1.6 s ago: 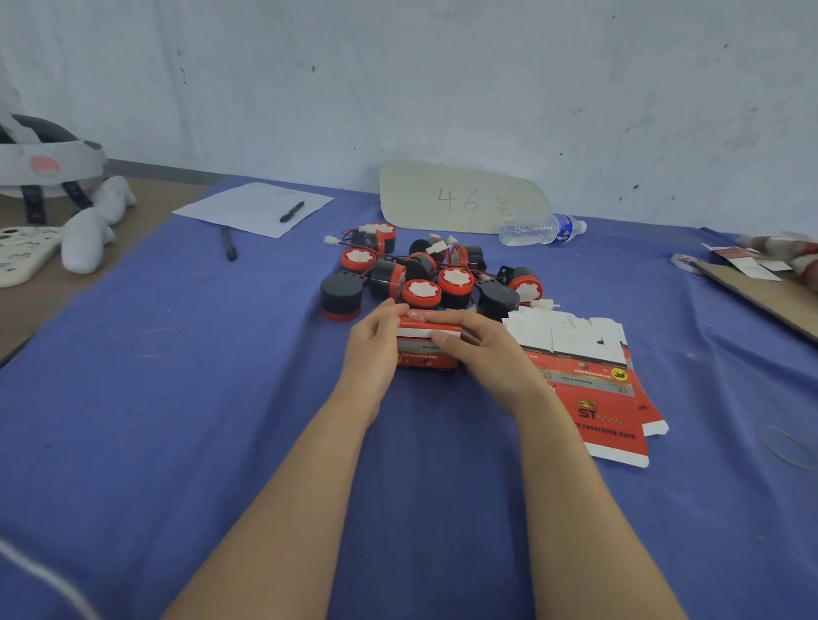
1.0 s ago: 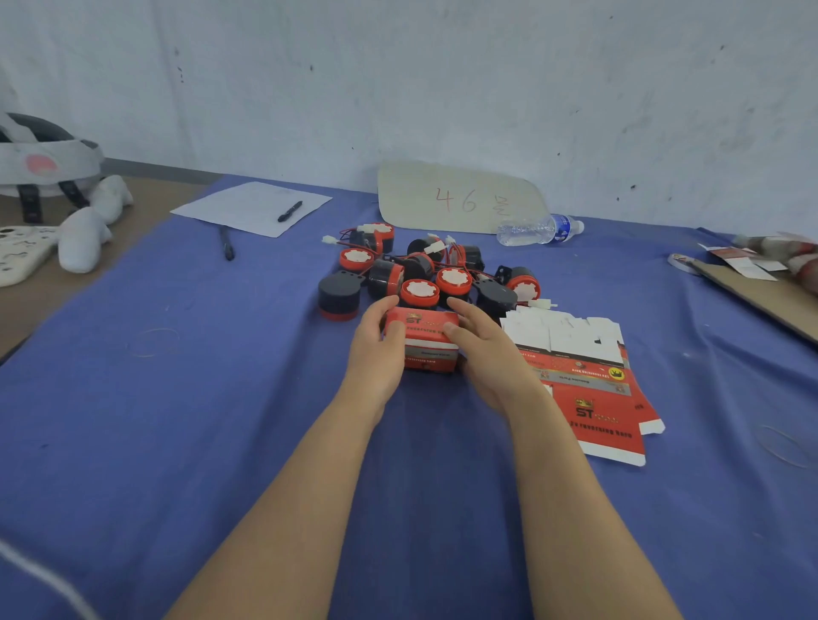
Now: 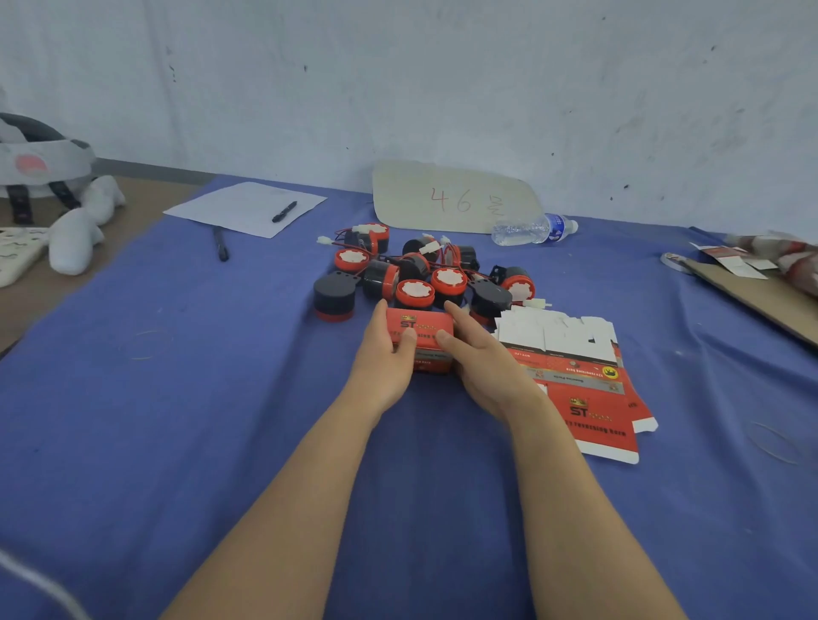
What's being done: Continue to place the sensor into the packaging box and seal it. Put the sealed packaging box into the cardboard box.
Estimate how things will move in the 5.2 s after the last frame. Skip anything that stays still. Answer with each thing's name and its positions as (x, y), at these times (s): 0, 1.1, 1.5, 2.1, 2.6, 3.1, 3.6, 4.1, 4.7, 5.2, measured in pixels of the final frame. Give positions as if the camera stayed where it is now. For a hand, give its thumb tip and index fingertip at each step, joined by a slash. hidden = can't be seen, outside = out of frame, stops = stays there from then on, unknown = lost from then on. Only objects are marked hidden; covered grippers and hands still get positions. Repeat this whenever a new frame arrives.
red packaging box: (421, 339) (420, 318) (421, 320) hidden hidden hidden hidden hidden hidden hidden
red packaging box: (573, 380) (573, 380) (573, 380) (573, 380) (573, 380) (585, 369) (519, 307) (410, 293) (431, 304) (443, 311)
left hand: (407, 322)/(382, 291) (423, 337)/(405, 292) (411, 315)/(399, 290) outside outside (555, 352)/(522, 346) (463, 270)/(447, 270) (374, 266)/(362, 272) (395, 259)/(391, 266) (432, 274)/(417, 262)
right hand: (434, 332)/(443, 301) (434, 314)/(445, 285) (422, 325)/(445, 290) unknown

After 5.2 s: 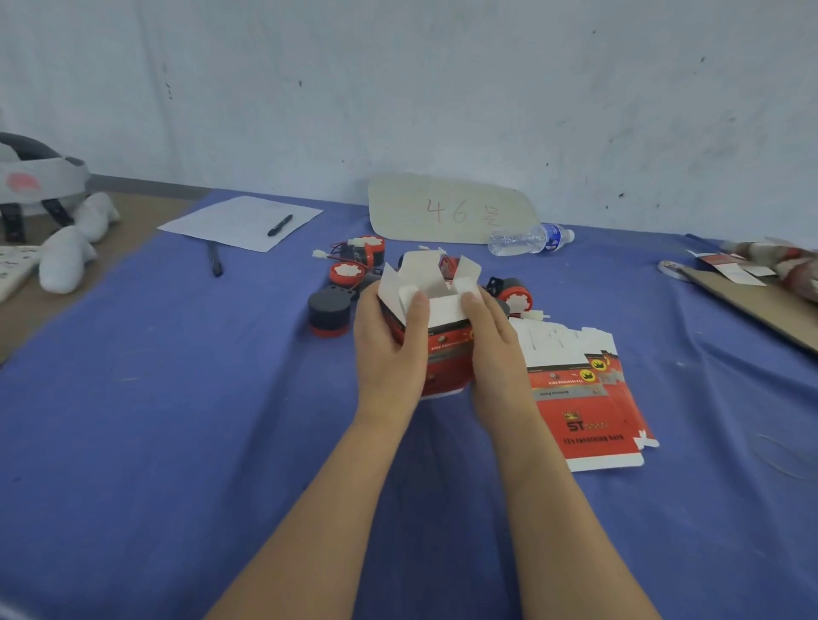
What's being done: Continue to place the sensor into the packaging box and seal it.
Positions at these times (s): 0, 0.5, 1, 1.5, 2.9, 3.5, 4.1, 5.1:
red packaging box: (437, 327) (443, 321) (442, 331) (437, 349) (423, 317) (433, 316) (434, 316) (444, 318)
left hand: (426, 290)/(411, 277) (422, 288)/(414, 280) (423, 300)/(447, 307) (393, 298)/(414, 322) (384, 294)/(405, 285) (404, 300)/(391, 267) (406, 289)/(389, 266) (417, 294)/(419, 298)
right hand: (458, 297)/(442, 280) (466, 302)/(459, 280) (462, 306)/(446, 306) (452, 299)/(446, 307) (420, 315)/(430, 285) (432, 319)/(440, 288) (433, 316)/(442, 282) (410, 341)/(403, 324)

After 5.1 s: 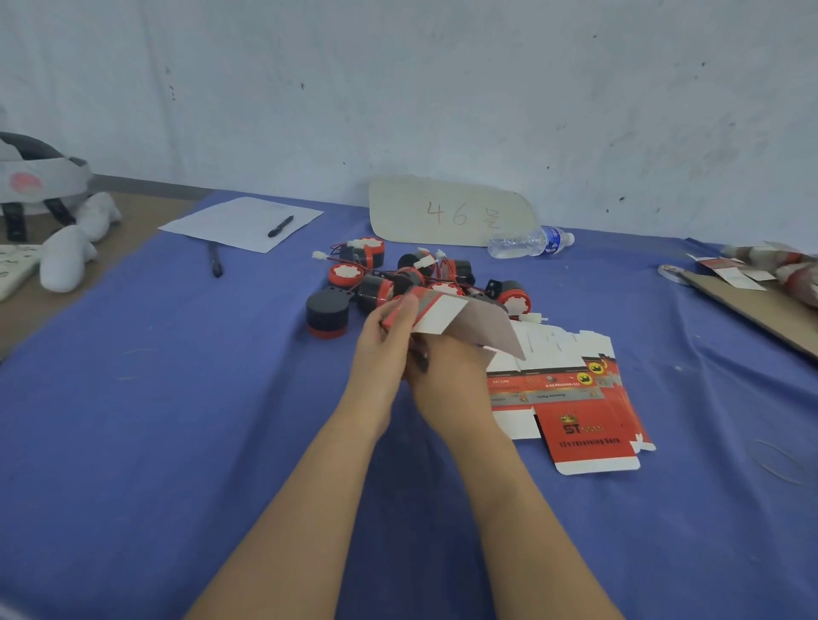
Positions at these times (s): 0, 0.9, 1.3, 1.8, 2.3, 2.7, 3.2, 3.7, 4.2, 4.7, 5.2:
red packaging box: (441, 320) (419, 333) (447, 318) (424, 320) (423, 330) (425, 315) (418, 335) (419, 353) (409, 358) (419, 349) (402, 353)
black and red round sensor: (327, 313) (327, 313) (327, 313) (327, 313) (327, 313) (327, 313) (327, 313) (327, 313) (327, 313) (332, 307) (310, 255)
left hand: (414, 296)/(416, 300) (379, 328)/(390, 313) (401, 291)/(405, 293) (411, 291)/(415, 296) (380, 278)/(437, 286) (382, 288)/(387, 278) (392, 327)/(381, 329) (352, 333)/(357, 319) (344, 345)/(333, 322) (360, 321)/(299, 288) (289, 233)/(302, 246)
right hand: (407, 342)/(401, 326) (460, 308)/(455, 303) (452, 339)/(450, 312) (482, 297)/(456, 302) (458, 308)/(442, 345) (454, 299)/(436, 310) (438, 334)/(442, 324) (483, 327)/(466, 349) (448, 348)/(442, 365) (459, 344)/(460, 328) (443, 336)/(440, 335)

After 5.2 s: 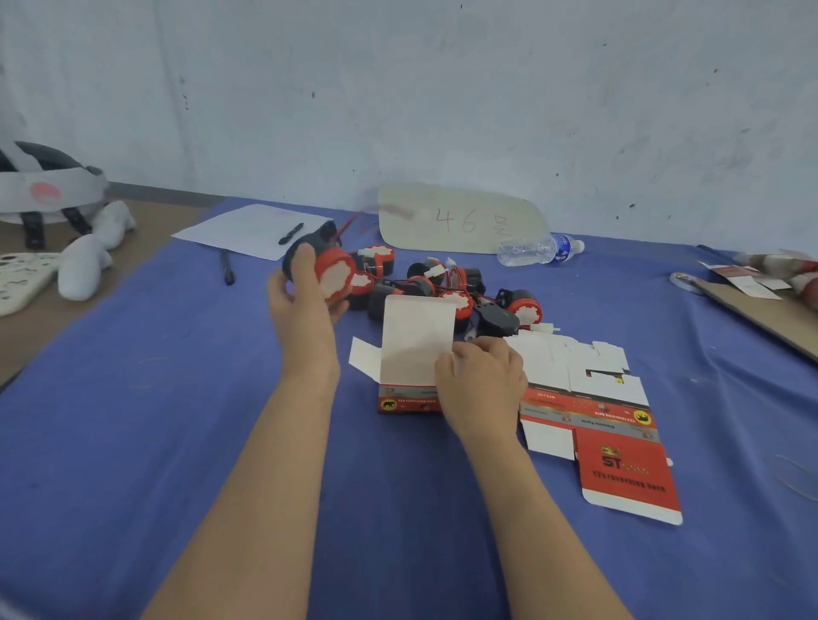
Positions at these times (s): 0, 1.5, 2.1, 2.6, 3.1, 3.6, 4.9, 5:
red packaging box: (413, 363) (402, 346) (410, 354) (410, 356) (406, 354) (414, 357) stops
black and red round sensor: (325, 268) (396, 352) (393, 360) (395, 360) (395, 360) (399, 361) (406, 364) (406, 363)
left hand: (302, 245)/(315, 257) (390, 335)/(375, 331) (404, 350)/(373, 328) (412, 349)/(380, 334) (418, 354)/(381, 335) (419, 350)/(383, 333) (424, 354)/(389, 334) (428, 352)/(390, 336)
right hand: (454, 347)/(451, 345) (401, 349)/(417, 348) (478, 331)/(485, 300) (443, 328)/(442, 308) (419, 358)/(406, 344) (439, 334)/(436, 307) (455, 351)/(446, 355) (446, 343)/(446, 360)

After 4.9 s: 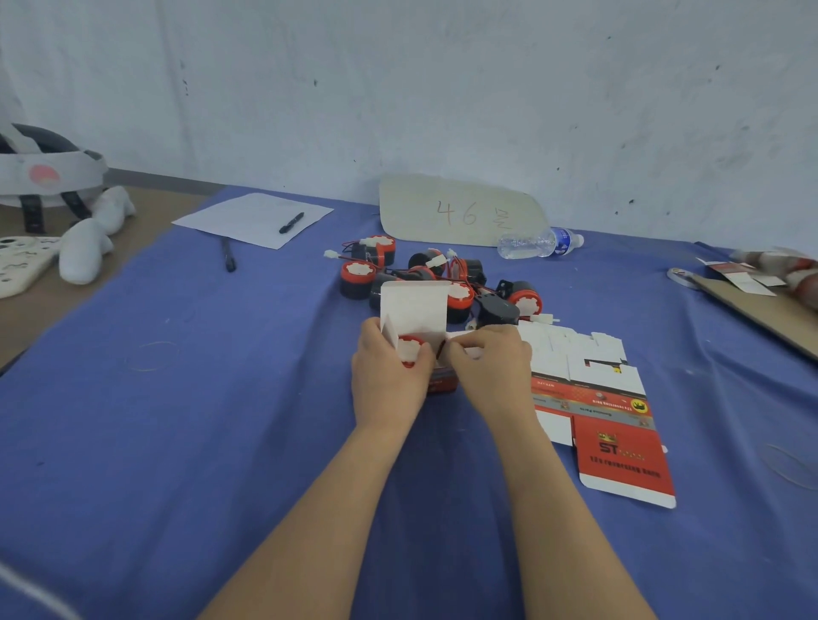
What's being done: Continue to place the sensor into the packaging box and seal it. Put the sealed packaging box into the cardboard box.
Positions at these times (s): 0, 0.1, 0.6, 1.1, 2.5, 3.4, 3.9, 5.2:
red packaging box: (419, 343) (419, 342) (421, 341) (420, 343) (428, 346) (436, 355) (438, 354) (435, 343)
left hand: (427, 341)/(392, 321) (431, 339)/(393, 323) (426, 342)/(393, 323) (427, 341)/(392, 320) (408, 336)/(397, 308) (434, 348)/(428, 322) (420, 339)/(443, 319) (413, 324)/(412, 305)
right hand: (457, 338)/(449, 343) (448, 331)/(448, 347) (468, 335)/(459, 326) (456, 340)/(446, 332) (451, 337)/(442, 330) (449, 340)/(449, 317) (453, 333)/(449, 315) (462, 328)/(460, 315)

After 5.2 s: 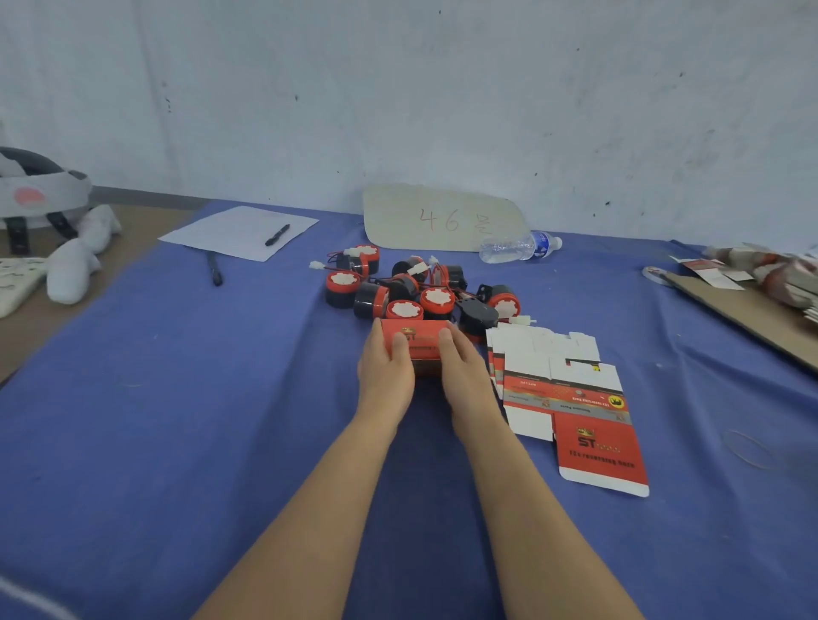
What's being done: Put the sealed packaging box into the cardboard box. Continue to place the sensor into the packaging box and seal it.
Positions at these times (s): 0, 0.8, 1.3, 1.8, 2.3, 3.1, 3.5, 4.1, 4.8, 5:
red packaging box: (569, 399) (569, 399) (569, 399) (552, 381) (538, 351) (388, 312) (399, 304) (409, 326) (411, 329) (413, 332)

